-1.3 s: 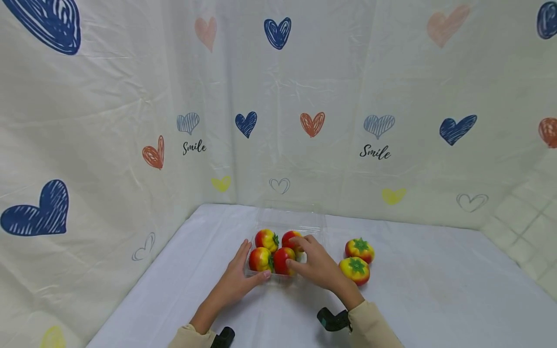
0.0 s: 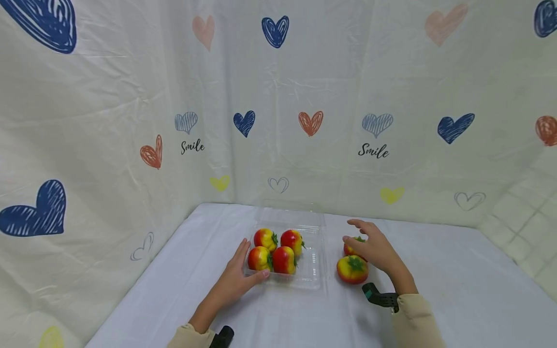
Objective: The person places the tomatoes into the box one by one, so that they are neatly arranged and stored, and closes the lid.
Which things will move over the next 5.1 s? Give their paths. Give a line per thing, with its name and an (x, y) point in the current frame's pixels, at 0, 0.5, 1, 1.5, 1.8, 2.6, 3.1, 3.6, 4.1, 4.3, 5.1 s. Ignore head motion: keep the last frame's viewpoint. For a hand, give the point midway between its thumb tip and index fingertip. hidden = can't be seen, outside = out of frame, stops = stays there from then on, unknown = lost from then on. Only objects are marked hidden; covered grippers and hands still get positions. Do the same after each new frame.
red and yellow tomato: (354, 247) (357, 248) (363, 247) (367, 246) (366, 240) (343, 232) (320, 233) (312, 239) (311, 243) stops
right hand: (352, 233) (360, 245) (366, 243) (372, 243) (372, 235) (353, 227) (332, 230) (321, 238) (319, 242) stops

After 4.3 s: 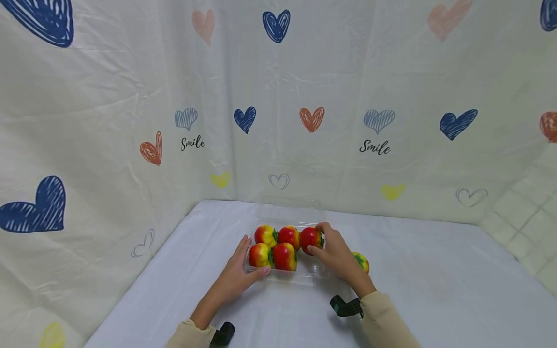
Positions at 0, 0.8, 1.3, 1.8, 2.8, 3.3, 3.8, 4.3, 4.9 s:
right hand: (319, 239) (319, 241) (320, 242) (322, 234) (341, 241) (351, 246) (348, 251) (349, 255) (351, 257)

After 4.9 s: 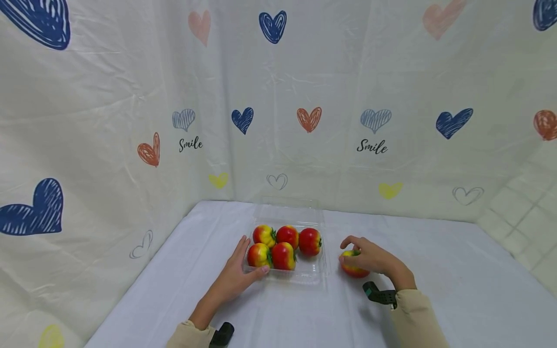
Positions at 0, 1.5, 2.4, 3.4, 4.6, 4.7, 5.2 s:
red and yellow tomato: (355, 264) (340, 240) (308, 257) (307, 257) (309, 254) (308, 255) (306, 259)
right hand: (349, 256) (337, 232) (320, 236) (317, 260) (310, 256) stops

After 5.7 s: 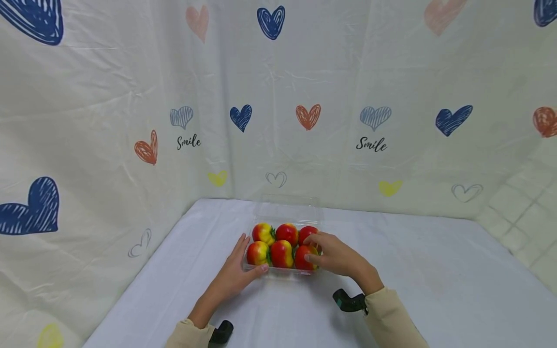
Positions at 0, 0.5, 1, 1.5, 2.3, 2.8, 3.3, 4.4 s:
left hand: (265, 252) (259, 244) (250, 222) (256, 223) (254, 221) (257, 222) (256, 230) (250, 257)
right hand: (311, 256) (321, 242) (335, 227) (332, 229) (335, 226) (333, 227) (335, 228) (332, 233)

